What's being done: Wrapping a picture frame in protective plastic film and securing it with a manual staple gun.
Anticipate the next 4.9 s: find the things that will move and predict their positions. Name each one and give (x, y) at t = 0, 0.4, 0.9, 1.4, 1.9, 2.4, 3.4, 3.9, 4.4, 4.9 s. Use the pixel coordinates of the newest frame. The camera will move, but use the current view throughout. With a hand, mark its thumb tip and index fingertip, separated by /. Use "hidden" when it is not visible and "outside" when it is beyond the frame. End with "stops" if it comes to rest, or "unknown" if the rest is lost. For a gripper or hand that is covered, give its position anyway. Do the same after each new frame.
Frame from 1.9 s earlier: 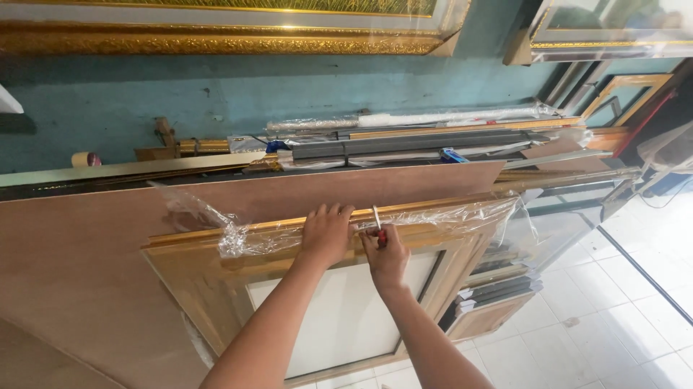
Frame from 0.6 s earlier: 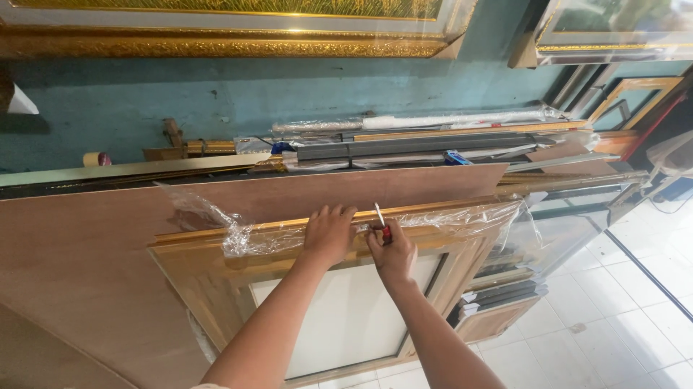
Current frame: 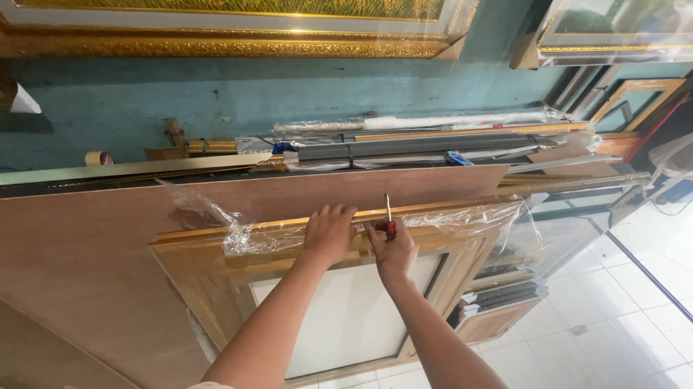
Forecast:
gold wooden picture frame: (341, 305) (344, 304) (351, 297) (357, 297) (358, 297) (360, 297) (360, 298) (361, 298) (358, 300) (363, 298)
red-handled screwdriver: (391, 225) (407, 240) (402, 242) stops
left hand: (354, 227)/(354, 210) (373, 230)/(359, 211) (377, 220)/(367, 207) (378, 220)/(367, 207) (379, 221)/(368, 206) (381, 220)/(368, 207) (380, 221)/(368, 209) (382, 220)/(367, 211) (380, 222)/(366, 211) (378, 225)/(367, 219)
right hand: (367, 226)/(379, 226) (408, 242)/(403, 239) (405, 248)/(400, 238) (404, 247)/(396, 241) (403, 246)/(397, 241) (402, 248)/(397, 243) (404, 248)/(399, 245) (403, 248)/(398, 243) (399, 250)/(395, 245) (398, 244)/(398, 250)

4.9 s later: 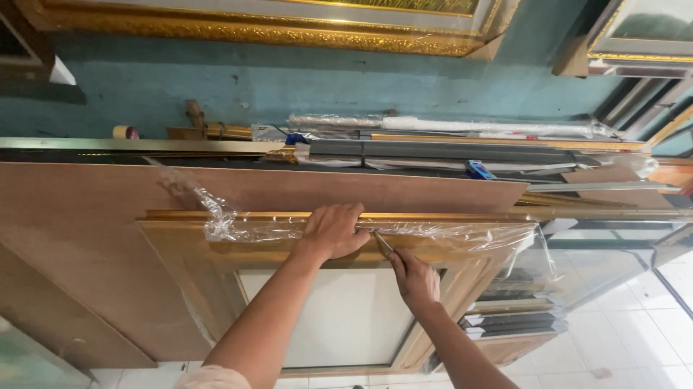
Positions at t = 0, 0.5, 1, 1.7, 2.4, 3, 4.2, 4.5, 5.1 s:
left hand: (363, 232)/(356, 223) (365, 225)/(359, 220) (365, 229)/(359, 208) (363, 227)/(358, 210) (362, 226)/(358, 210) (363, 225)/(358, 209) (363, 223)/(358, 211) (362, 224)/(355, 215) (361, 215)/(354, 220)

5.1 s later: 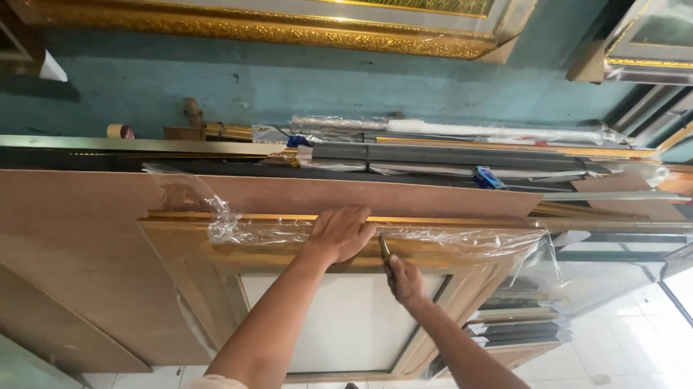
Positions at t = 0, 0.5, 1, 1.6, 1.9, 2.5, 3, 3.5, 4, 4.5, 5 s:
red-handled screwdriver: (388, 258) (399, 250) (393, 258) (392, 259) (389, 259) (389, 257) (392, 258) (389, 257) (387, 250) (384, 250) (393, 247)
left hand: (370, 226)/(362, 230) (373, 229)/(369, 216) (371, 228)/(365, 217) (371, 227)/(365, 217) (371, 228)/(366, 217) (373, 225)/(364, 218) (374, 226)/(366, 210) (374, 226)/(367, 209) (369, 222)/(361, 222) stops
right hand: (393, 253)/(389, 277) (401, 252)/(391, 254) (394, 262)/(387, 266) (392, 262)/(384, 267) (388, 263)/(384, 269) (389, 263)/(385, 272) (390, 263)/(385, 273) (389, 262)/(386, 272) (390, 247)/(385, 271) (390, 236)/(394, 266) (390, 244)/(393, 273)

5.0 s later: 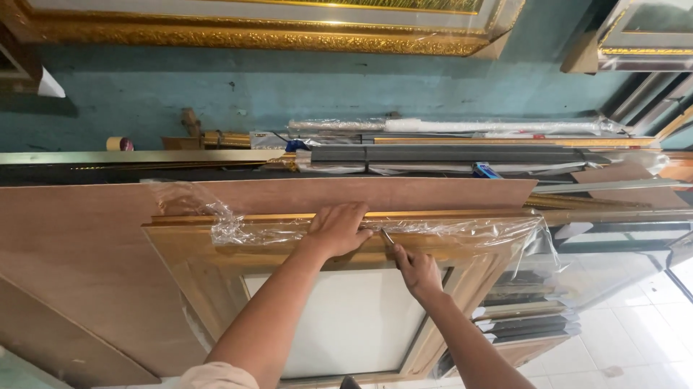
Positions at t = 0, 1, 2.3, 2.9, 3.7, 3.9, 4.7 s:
gold wooden picture frame: (344, 309) (344, 309) (312, 310) (314, 306) (312, 306) (312, 308) (400, 292)
red-handled screwdriver: (394, 247) (389, 251) (404, 235) (407, 243) (417, 250) (419, 251) (534, 241)
left hand: (369, 233)/(361, 222) (369, 234)/(364, 217) (365, 236)/(359, 223) (364, 235)/(359, 221) (361, 234)/(358, 220) (369, 240)/(358, 222) (395, 235)/(386, 215)
right hand: (391, 244)/(397, 274) (392, 243)/(394, 274) (373, 236)/(390, 237) (372, 229)/(385, 243) (388, 236)/(401, 249) (397, 236)/(404, 251) (531, 248)/(527, 239)

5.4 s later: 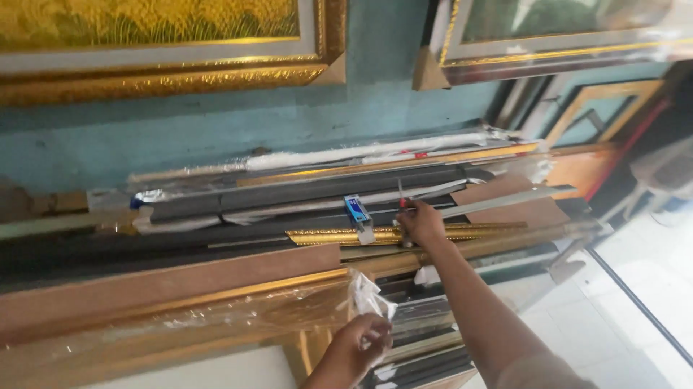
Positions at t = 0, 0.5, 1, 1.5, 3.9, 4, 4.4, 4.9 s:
gold wooden picture frame: (206, 357) (206, 357) outside outside outside outside outside outside
red-handled screwdriver: (404, 205) (379, 213) stops
clear plastic film: (217, 317) (217, 317) (204, 293) (188, 385) outside outside outside outside
left hand: (390, 342)/(391, 332) outside outside outside outside outside outside outside/(91, 384)
right hand: (397, 216)/(405, 206) (402, 256)/(397, 265) (338, 358)/(348, 329) outside/(325, 378) outside outside outside outside

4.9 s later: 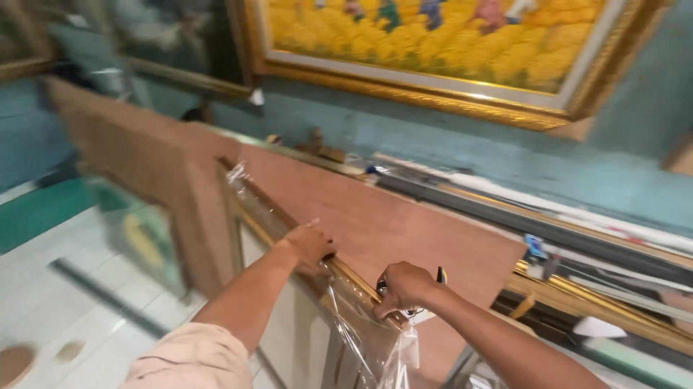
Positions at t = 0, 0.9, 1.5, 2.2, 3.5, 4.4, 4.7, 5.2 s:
gold wooden picture frame: (298, 319) (288, 273) (284, 287) stops
metal staple gun: (417, 297) (349, 163) (378, 201) (370, 196) stops
clear plastic film: (330, 283) (303, 232) (296, 242) (295, 223) (286, 200) (293, 214) (299, 211) (285, 208)
left hand: (333, 275)/(333, 254) (364, 252)/(362, 232) (341, 262)/(340, 232) (256, 226)/(278, 200) (239, 180)/(247, 184) (276, 223)/(290, 205) (286, 210)/(288, 211) (281, 214)/(287, 213)
right hand: (378, 318)/(389, 307) (370, 167)/(365, 178) (374, 220)/(387, 217) (328, 251)/(331, 227) (348, 220)/(353, 230) (313, 223)/(319, 219) (314, 217)/(321, 218) (286, 203)/(293, 204)

